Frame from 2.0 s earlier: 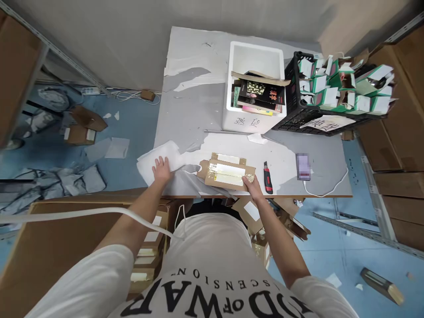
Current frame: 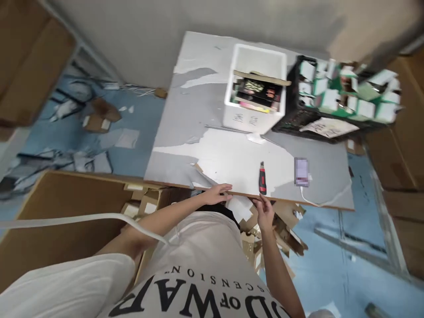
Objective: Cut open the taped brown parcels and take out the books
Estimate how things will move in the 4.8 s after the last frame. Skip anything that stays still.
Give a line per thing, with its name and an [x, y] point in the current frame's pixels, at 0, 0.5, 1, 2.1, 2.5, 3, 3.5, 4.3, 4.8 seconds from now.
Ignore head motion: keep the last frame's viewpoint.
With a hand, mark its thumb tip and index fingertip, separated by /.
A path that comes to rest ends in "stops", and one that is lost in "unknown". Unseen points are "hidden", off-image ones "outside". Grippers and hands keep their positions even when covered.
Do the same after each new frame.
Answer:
taped brown parcel with white labels: hidden [156, 203] [156, 203] [157, 204] [160, 197] [162, 195] [162, 197] [108, 236] [112, 235]
left hand: [231, 199]/[234, 189] [131, 210]/[135, 205] [96, 254]/[109, 245] [137, 218]/[143, 216] [136, 217]/[141, 216] [136, 219]/[144, 211] [140, 219]/[147, 213] [27, 313]/[60, 282] outside/[62, 283]
right hand: [259, 203]/[260, 196] [166, 175]/[166, 166] [129, 209]/[130, 205] [151, 199]/[153, 193] [154, 189]/[156, 188] [158, 184]/[159, 191] [158, 186]/[158, 192] [83, 216]/[85, 227] [99, 218]/[98, 227]

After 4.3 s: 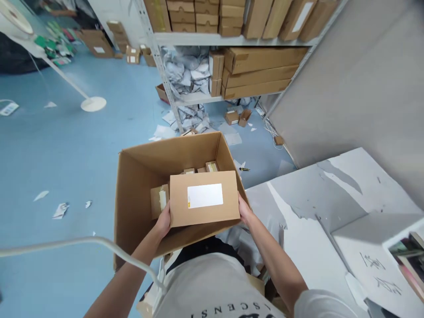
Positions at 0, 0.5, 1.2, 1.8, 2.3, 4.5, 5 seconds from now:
taped brown parcel with white labels: [205, 198] [213, 205] [283, 250] [303, 265] [306, 264] [314, 263] [313, 269]
left hand: [172, 199]/[184, 198] [178, 204]/[192, 207] [282, 225]/[279, 225] [316, 244]/[308, 246] [314, 246]/[309, 245] [306, 253]/[299, 249] [324, 250]/[309, 245]
right hand: [236, 191]/[225, 194] [253, 211]/[240, 210] [341, 313]/[325, 290] outside/[342, 311] unknown

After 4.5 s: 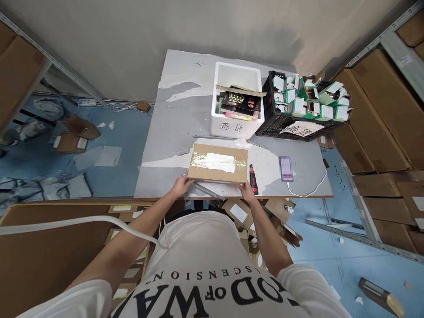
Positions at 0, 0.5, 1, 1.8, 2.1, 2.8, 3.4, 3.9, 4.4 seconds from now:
left hand: [194, 178]/[194, 179] [194, 165]/[193, 170] [190, 164]/[191, 171] [190, 176]/[192, 175] [193, 166]/[192, 171] [188, 166]/[190, 168] [194, 177]/[197, 173] [194, 159]/[192, 168] [193, 174]/[193, 168]
right hand: [237, 184]/[238, 178] [244, 173]/[242, 177] [245, 174]/[240, 176] [239, 183]/[239, 177] [244, 174]/[243, 177] [248, 175]/[243, 175] [242, 181]/[242, 175] [242, 166]/[243, 173] [238, 183]/[240, 175]

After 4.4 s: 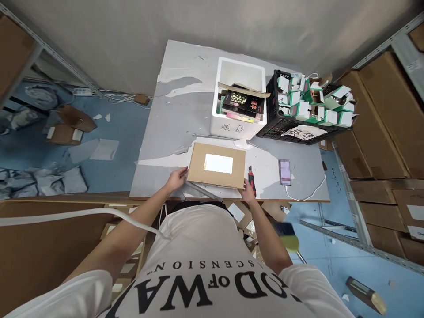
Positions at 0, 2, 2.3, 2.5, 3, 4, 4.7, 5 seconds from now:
red and black utility knife: [252, 181] [246, 179] [239, 163] [196, 174] [196, 167] [265, 167] [261, 172] [261, 178]
left hand: [191, 175]/[191, 168] [194, 174]/[190, 160] [203, 183]/[207, 171] [204, 182]/[208, 171] [204, 180]/[207, 170] [210, 182]/[208, 165] [214, 182]/[210, 152] [214, 181]/[210, 152]
right hand: [237, 186]/[238, 177] [247, 185]/[252, 180] [245, 166]/[246, 152] [219, 168]/[207, 160] [218, 165]/[204, 160] [270, 177]/[265, 165] [260, 183]/[258, 171] [262, 188]/[258, 175]

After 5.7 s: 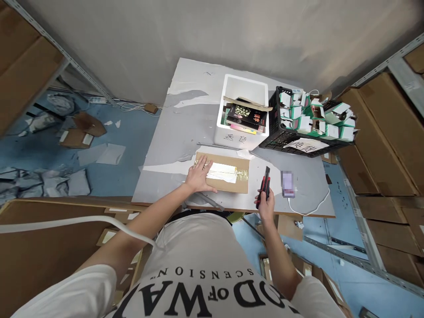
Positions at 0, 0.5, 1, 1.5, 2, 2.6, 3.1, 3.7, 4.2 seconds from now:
red and black utility knife: [264, 186] [253, 186] [241, 155] [237, 153] [236, 204] [251, 179] [246, 158] [256, 188] [256, 189]
left hand: [216, 187]/[211, 160] [196, 159]/[197, 154] [192, 197]/[191, 192] [193, 204]/[192, 198] [206, 146]/[206, 142] [191, 151]/[194, 149] [185, 183]/[187, 179] [214, 193]/[215, 161] unknown
right hand: [262, 191]/[264, 186] [254, 186]/[255, 184] [244, 156]/[244, 154] [240, 156]/[241, 152] [239, 206]/[238, 201] [255, 182]/[252, 180] [246, 158]/[246, 159] [253, 190]/[256, 180] [254, 190]/[255, 179]

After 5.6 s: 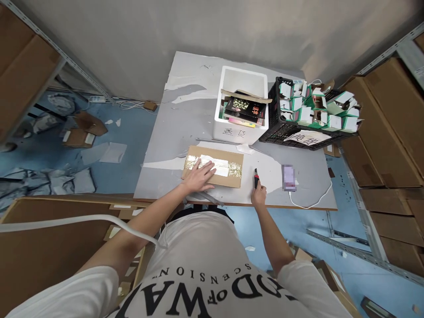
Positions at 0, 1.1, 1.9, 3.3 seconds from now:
red and black utility knife: [256, 179] [248, 183] stops
left hand: [214, 187]/[217, 171] [212, 186]/[215, 179] [189, 186]/[198, 154] [213, 177]/[210, 174]
right hand: [255, 189]/[258, 181] [234, 151]/[235, 150] [221, 180]/[218, 163] unknown

